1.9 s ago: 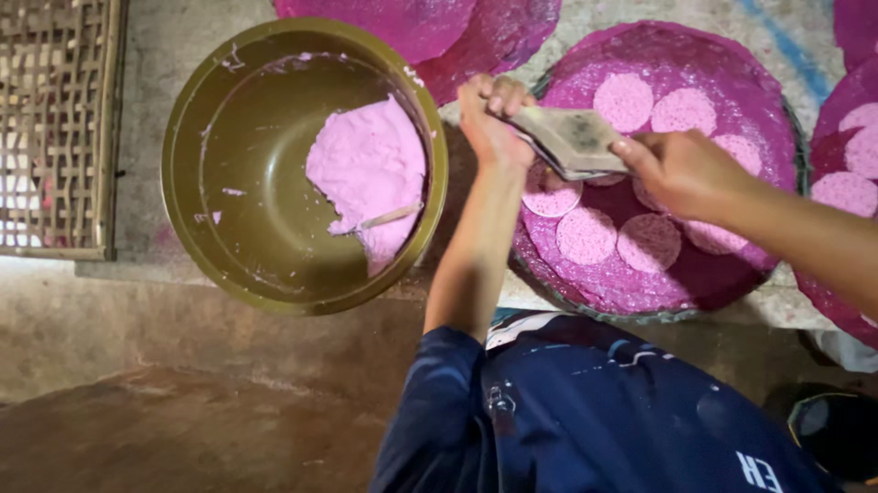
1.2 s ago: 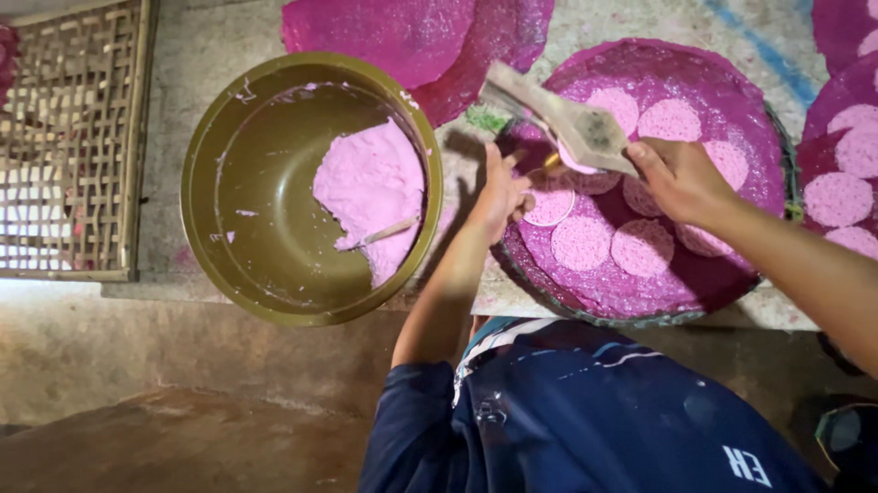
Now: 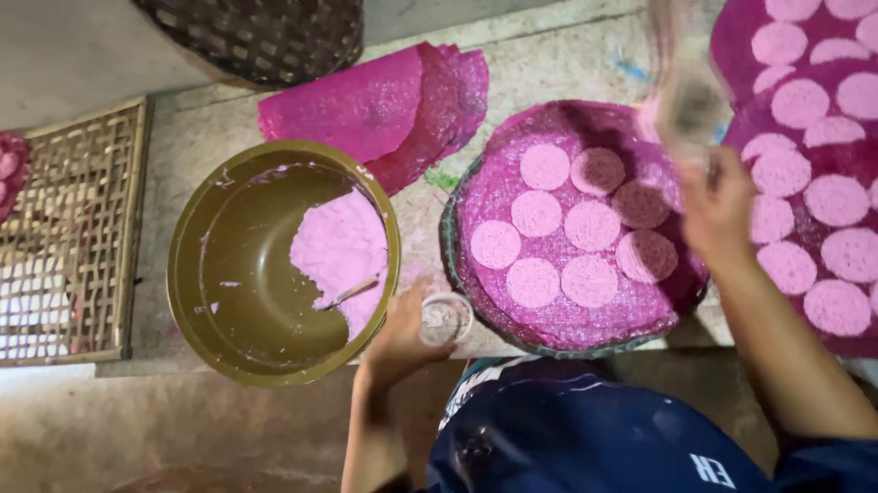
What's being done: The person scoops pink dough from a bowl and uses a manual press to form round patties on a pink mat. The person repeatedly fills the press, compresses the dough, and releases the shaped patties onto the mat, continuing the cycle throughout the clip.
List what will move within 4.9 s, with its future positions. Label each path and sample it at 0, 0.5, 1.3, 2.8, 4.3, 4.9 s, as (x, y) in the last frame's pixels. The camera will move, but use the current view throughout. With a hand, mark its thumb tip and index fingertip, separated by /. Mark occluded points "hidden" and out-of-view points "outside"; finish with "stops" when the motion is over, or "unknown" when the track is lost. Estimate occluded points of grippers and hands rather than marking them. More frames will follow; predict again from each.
wooden dough press with brass barrel: (683, 103) (398, 148) (412, 151) (412, 151) (412, 151) (360, 145)
white ring mold: (444, 319) (455, 318) (441, 332) hidden hidden (493, 268)
pink mesh mat with nine patties: (576, 226) (576, 226) (580, 251) (600, 213) (696, 59) (696, 59)
left hand: (456, 343)/(432, 271) (473, 336)/(442, 293) (478, 233)/(467, 202) (534, 191)/(540, 161) (460, 305)/(460, 300) (485, 305)/(484, 297)
right hand: (677, 163)/(685, 166) (424, 133)/(421, 157) (683, 251)/(712, 240) (739, 159)/(728, 149) (536, 120)/(530, 111) (385, 157)/(393, 142)

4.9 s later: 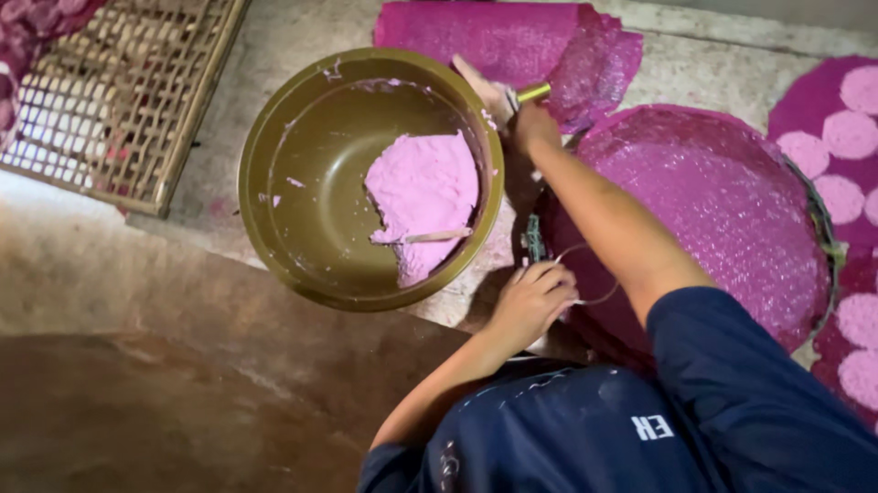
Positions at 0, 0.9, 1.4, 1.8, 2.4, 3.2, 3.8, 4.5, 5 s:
wooden dough press with brass barrel: (499, 101) outside (360, 464) (308, 311) (232, 197) (303, 236) (300, 243) stops
white ring mold: (586, 274) (633, 283) stops
wooden spatula: (432, 237) (432, 237) (432, 237) (432, 237) (432, 237) (399, 229) (410, 269) (372, 268) (398, 224)
olive green plastic bowl: (370, 178) (370, 178) (370, 178) (441, 178) (423, 177) (400, 186) stops
lump of pink dough: (424, 194) (424, 194) (424, 194) (424, 194) (424, 194) (424, 194) (413, 225) (388, 234) (324, 262)
left hand: (568, 305)/(571, 297) (625, 474)/(646, 457) (458, 436)/(468, 410) (348, 332)/(354, 316) (266, 221)/(279, 215) (347, 241)/(344, 230) (347, 246)/(341, 235) (340, 243)/(337, 233) (358, 239)/(317, 185)
right hand: (510, 124)/(523, 113) outside (636, 436)/(615, 391) (524, 179)/(471, 155) (470, 289)/(446, 277) (416, 240)/(420, 231) (448, 276)/(424, 273) (409, 272)/(394, 266) (431, 232)/(417, 210)

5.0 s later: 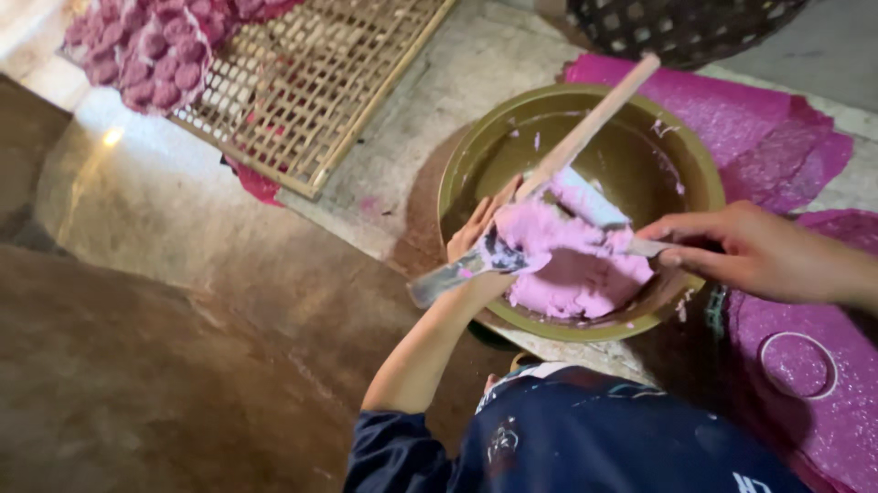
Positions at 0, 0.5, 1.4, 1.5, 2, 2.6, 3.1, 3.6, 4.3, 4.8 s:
wooden dough press with brass barrel: (508, 240) (514, 229) (497, 179) (481, 183) (476, 178) (535, 175) (496, 189) (522, 231) (525, 241) (495, 187)
wooden spatula: (634, 246) (585, 241) (568, 248) (617, 196) (599, 151) (600, 193) (613, 221) (586, 244) (566, 250) (556, 256)
left hand: (541, 253)/(523, 189) (525, 253)/(518, 225) (506, 191)/(477, 143) (502, 208)/(492, 177) (500, 215)/(505, 178) (561, 216)/(562, 198) (513, 190)/(479, 131) (546, 252)/(547, 229) (534, 248)/(547, 220) (511, 201)/(511, 172)
right hand: (659, 263)/(632, 237) (651, 265)/(608, 231) (601, 267)/(584, 237) (648, 220)/(632, 187) (630, 182)/(620, 154) (602, 197)/(603, 179) (644, 232)/(619, 216) (655, 259)/(630, 241) (602, 261)/(594, 244) (593, 276)/(577, 243)

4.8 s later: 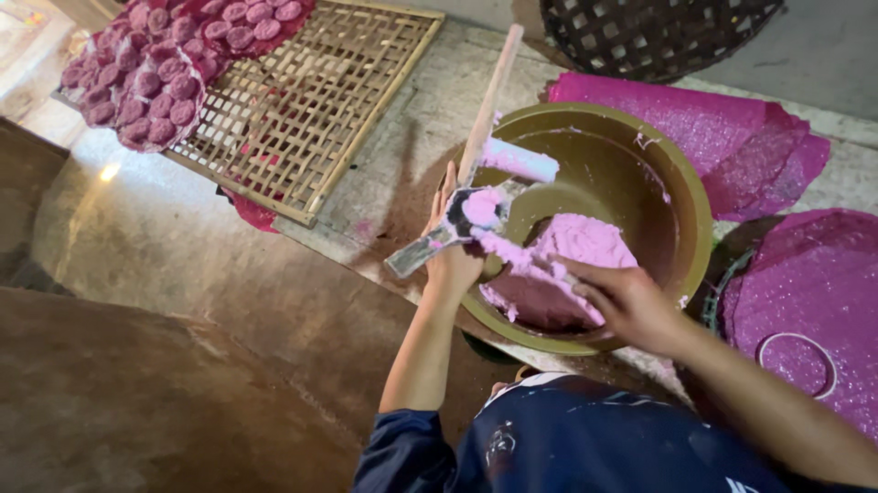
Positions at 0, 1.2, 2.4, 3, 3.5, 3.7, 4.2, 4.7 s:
wooden dough press with brass barrel: (479, 207) (777, 387) (866, 365) (851, 343) (824, 334) (841, 347) (840, 330) outside
wooden spatula: (546, 268) hidden (578, 270) stops
left hand: (496, 219)/(493, 191) (754, 413)/(770, 366) (769, 248)/(789, 263) (744, 250)/(759, 258) (731, 236)/(745, 249) (747, 251)/(762, 263) (753, 236)/(768, 248) (793, 410)/(784, 313)
right hand: (582, 288)/(564, 256) outside outside outside (873, 369)/(862, 417) outside outside/(872, 398) outside

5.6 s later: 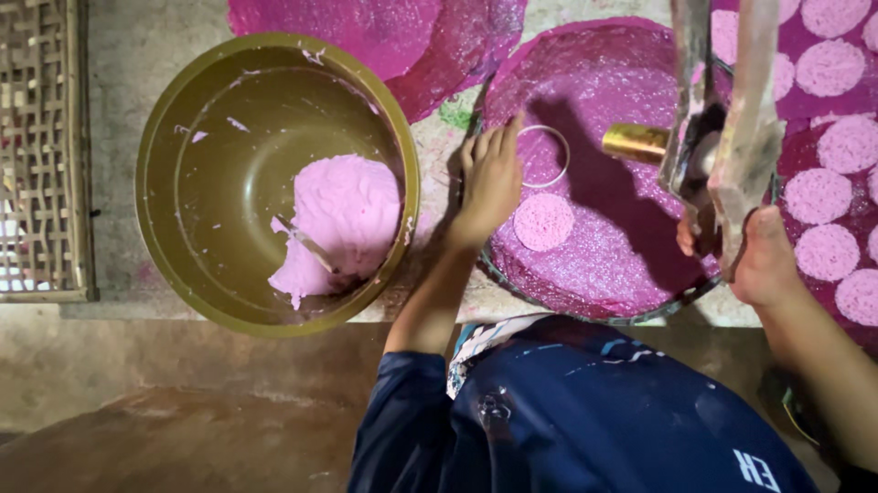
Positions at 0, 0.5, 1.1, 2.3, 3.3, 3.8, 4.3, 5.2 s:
wooden dough press with brass barrel: (716, 144) (577, 141) (561, 134) (651, 446) (219, 363) (194, 332) (200, 335) (195, 354)
white ring mold: (539, 156) (434, 261) stops
wooden spatula: (310, 248) (310, 248) (310, 248) (310, 248) (301, 265) (297, 274) (298, 258) (281, 345)
lump of pink dough: (340, 220) (340, 220) (340, 220) (340, 220) (340, 220) (340, 238) (306, 276) outside
left hand: (521, 158)/(517, 108) (457, 69)/(483, 87) (458, 81)/(470, 102) (605, 480)/(656, 407) (274, 383)/(266, 364) (224, 324)/(207, 321) (226, 326)/(203, 319) (232, 344)/(157, 319)
right hand: (779, 213)/(699, 205) (627, 141)/(646, 198) (602, 133)/(636, 164) (752, 468)/(745, 355) (215, 349)/(119, 357) (313, 279)/(330, 264) (324, 280)/(319, 246) (293, 330)/(314, 313)

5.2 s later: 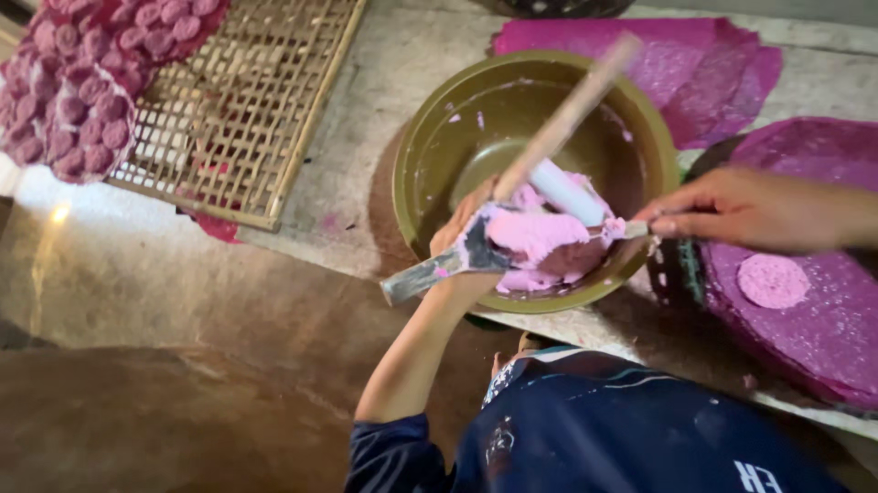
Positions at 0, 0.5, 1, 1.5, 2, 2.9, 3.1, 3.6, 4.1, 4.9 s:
wooden dough press with brass barrel: (487, 233) (490, 234) (467, 197) (497, 200) (497, 222) (499, 215) (503, 221) (453, 177) (444, 153) (820, 312)
wooden spatula: (624, 230) (629, 241) (585, 240) (624, 211) (582, 226) (553, 208) (546, 229) (529, 237) (535, 222) (724, 265)
left hand: (517, 239)/(491, 184) (522, 238)/(522, 217) (510, 200)/(479, 165) (515, 193)/(475, 150) (524, 232)/(527, 217) (524, 222)/(516, 185) (512, 221)/(496, 176) (493, 192)/(464, 158) (452, 161)/(417, 136) (741, 352)/(773, 305)
right hand: (681, 206)/(667, 213) (674, 257)/(641, 226) (602, 256)/(584, 227) (644, 216)/(626, 205) (651, 225)/(643, 217) (615, 219)/(590, 201) (594, 241)/(576, 219) (566, 260)/(544, 230) (568, 244)/(546, 216) outside

